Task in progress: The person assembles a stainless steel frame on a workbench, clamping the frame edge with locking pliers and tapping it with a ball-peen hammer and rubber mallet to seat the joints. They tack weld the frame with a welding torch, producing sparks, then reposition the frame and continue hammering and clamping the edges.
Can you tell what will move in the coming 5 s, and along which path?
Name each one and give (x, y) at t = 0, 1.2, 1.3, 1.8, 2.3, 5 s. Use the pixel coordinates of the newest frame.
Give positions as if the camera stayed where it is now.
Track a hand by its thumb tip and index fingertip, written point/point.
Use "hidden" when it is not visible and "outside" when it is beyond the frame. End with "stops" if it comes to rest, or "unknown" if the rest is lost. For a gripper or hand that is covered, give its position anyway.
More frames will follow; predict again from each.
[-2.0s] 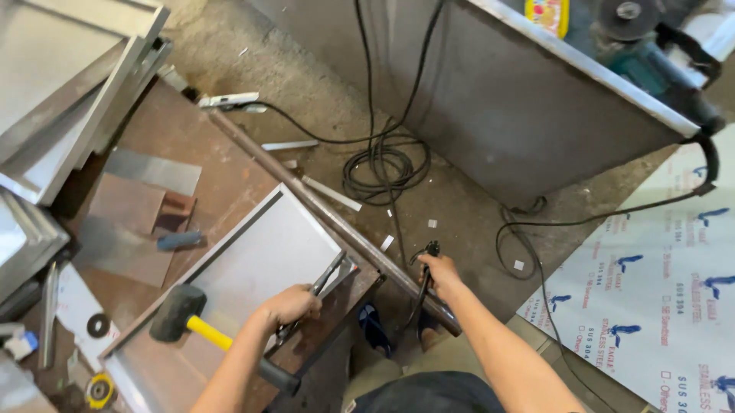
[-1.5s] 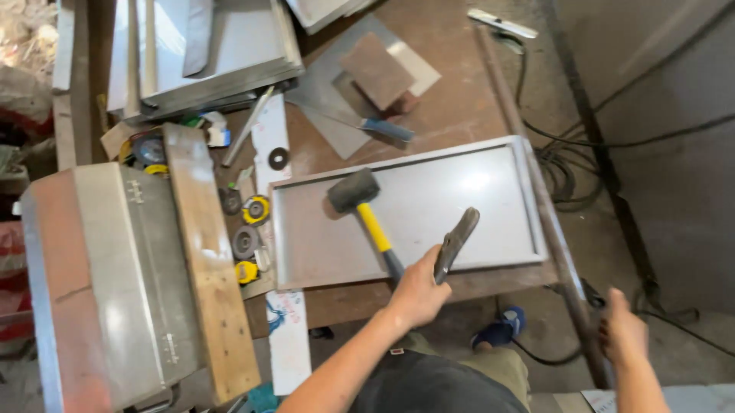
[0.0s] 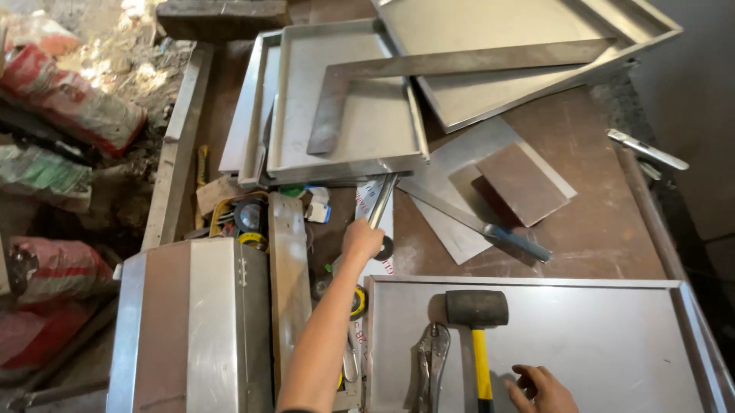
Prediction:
long stainless steel tray frame: (540, 353) (517, 332) (518, 325) (544, 365) (553, 358) hidden
ball-peen hammer with steel handle: (380, 206) outside outside outside outside outside
left hand: (377, 231)/(370, 230) (661, 401)/(631, 402) (657, 402)/(627, 403) outside outside unknown
right hand: (508, 384)/(518, 372) outside outside outside outside (670, 401)/(663, 392)

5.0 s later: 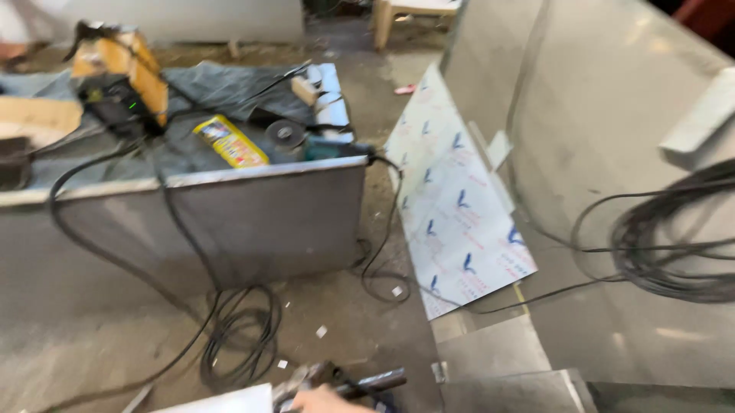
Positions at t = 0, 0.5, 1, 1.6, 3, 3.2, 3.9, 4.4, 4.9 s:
black welding electrode holder: (338, 362) (338, 362) (338, 362) (338, 362) (338, 362) (338, 362) (338, 362) (328, 399) (312, 396)
ball-peen hammer with steel handle: (327, 390) (337, 402) (342, 403) (353, 394) outside outside outside stops
right hand: (302, 400)/(298, 399) (311, 366)/(317, 378) (313, 368)/(317, 380) (315, 373)/(323, 384) outside outside (366, 380)/(370, 368) (323, 408)/(329, 392) outside

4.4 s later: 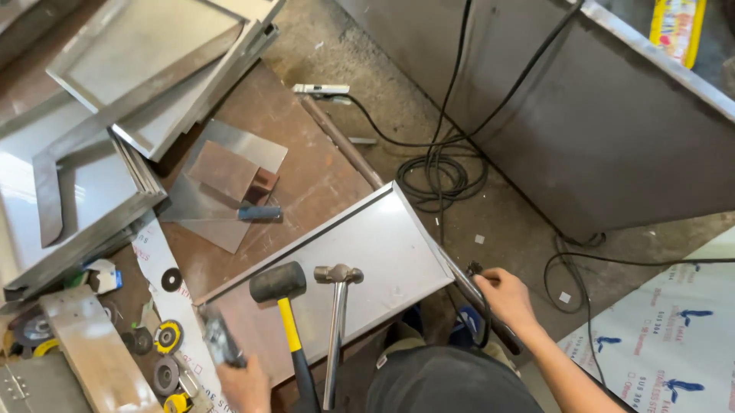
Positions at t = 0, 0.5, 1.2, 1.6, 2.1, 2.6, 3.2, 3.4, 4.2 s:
long stainless steel tray frame: (333, 293) (333, 293) (333, 293) (333, 293) (333, 293) (333, 293) (333, 293) (333, 293) (350, 269)
locking pliers: (224, 344) (420, 254) (408, 237) (395, 234) (392, 231) (389, 228) (398, 233) (403, 236) (422, 252)
black welding electrode holder: (480, 279) (479, 264) (479, 264) (479, 264) (479, 264) (483, 274) (659, 310) (574, 243) (423, 141)
left hand: (259, 349)/(243, 358) (413, 270)/(405, 252) (401, 226)/(396, 241) (387, 230)/(379, 237) (380, 236)/(373, 239) (379, 236)/(370, 241) (385, 236)/(373, 242) (390, 235)/(378, 241) (407, 238)/(386, 225)
right hand: (476, 279)/(484, 276) (398, 244)/(390, 243) (401, 212)/(392, 217) (388, 212)/(384, 214) (393, 207)/(390, 220) (484, 282)/(492, 295) (642, 348)/(643, 342) (562, 277)/(571, 273) (413, 187)/(423, 156)

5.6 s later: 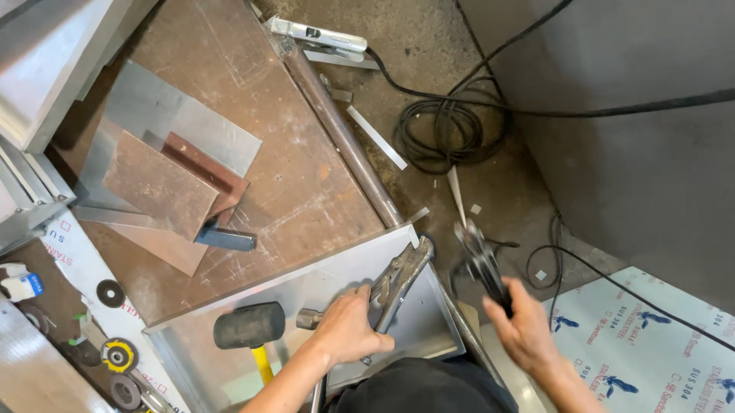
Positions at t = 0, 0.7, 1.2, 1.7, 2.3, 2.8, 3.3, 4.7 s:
locking pliers: (395, 289) (392, 291) (392, 290) (394, 289) (395, 287) (397, 284) (378, 255) (273, 373)
black welding electrode holder: (487, 273) (463, 310) (463, 310) (465, 308) (468, 308) (476, 306) outside hidden
left hand: (387, 341)/(366, 298) (385, 342)/(365, 298) (385, 341)/(366, 301) (387, 339)/(367, 294) (386, 336)/(367, 301) (387, 334)/(368, 291) (378, 307)/(362, 273) outside/(242, 403)
right hand: (486, 299)/(494, 291) (461, 328)/(474, 336) (462, 329)/(475, 335) (463, 327)/(475, 332) (466, 325)/(475, 329) (472, 322)/(482, 333) outside (370, 354)/(381, 341)

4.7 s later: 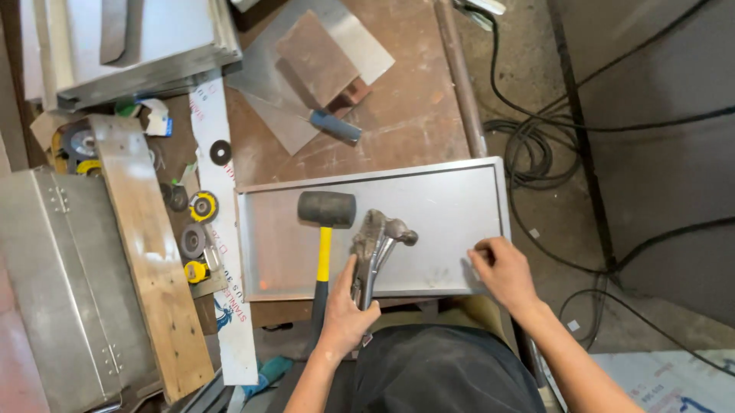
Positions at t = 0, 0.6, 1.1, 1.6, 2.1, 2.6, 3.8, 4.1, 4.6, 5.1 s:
long stainless steel tray frame: (377, 233) (377, 233) (384, 233) (405, 226) (405, 226) (405, 226) (405, 226) (391, 221) (384, 212) (382, 216)
locking pliers: (367, 258) (291, 236) (297, 232) stops
ball-peen hammer with steel handle: (382, 255) (415, 262) (590, 219) (572, 213) (544, 215) (582, 191) (600, 167) (596, 321) (514, 393) (564, 337)
left hand: (375, 303)/(351, 256) (317, 254)/(291, 237) (476, 185)/(462, 152) (472, 190)/(461, 161) (470, 190)/(460, 161) (479, 188)/(478, 169) (493, 188)/(490, 167) (492, 194)/(490, 173) (475, 267)/(458, 258) (477, 264)/(456, 260)
right hand: (470, 255)/(479, 251) (407, 242)/(412, 246) (565, 195)/(578, 208) (544, 194)/(552, 201) (535, 198)/(541, 200) (561, 183)/(568, 185) (596, 177)/(594, 175) (577, 289)/(588, 299) (522, 362)/(528, 373) (562, 319)/(564, 325)

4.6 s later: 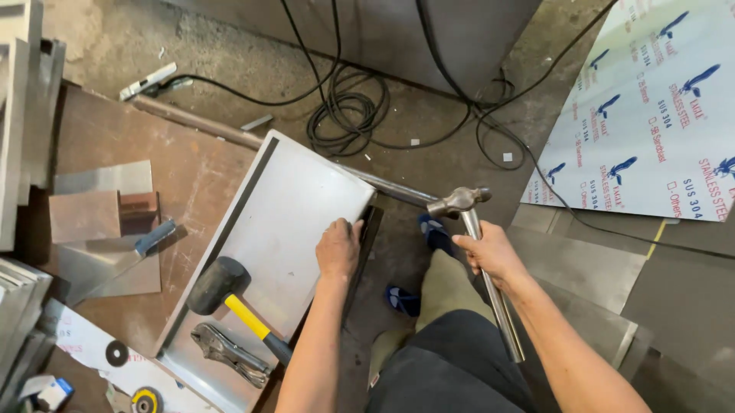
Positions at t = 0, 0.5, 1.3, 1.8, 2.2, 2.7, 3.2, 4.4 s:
long stainless steel tray frame: (270, 270) (274, 273) (286, 250) (292, 254) (292, 254) (292, 254) (292, 272) hidden
locking pliers: (231, 353) (231, 353) (231, 353) (238, 340) (226, 355) outside outside outside
ball-peen hammer with steel handle: (482, 258) (461, 181) (454, 191) (381, 252) (308, 335) outside outside outside
rubber mallet with yellow handle: (247, 317) (247, 317) (247, 317) (247, 317) (241, 357) outside outside outside
left hand: (360, 222)/(345, 231) (360, 219)/(347, 234) (368, 213)/(353, 220) (281, 313)/(231, 348) (260, 353)/(241, 342) outside outside outside
right hand: (454, 235)/(468, 236) (435, 179)/(446, 179) (427, 187)/(438, 185) (356, 252)/(366, 249) (282, 333)/(294, 328) outside/(180, 404) (280, 343)/(303, 357) unknown

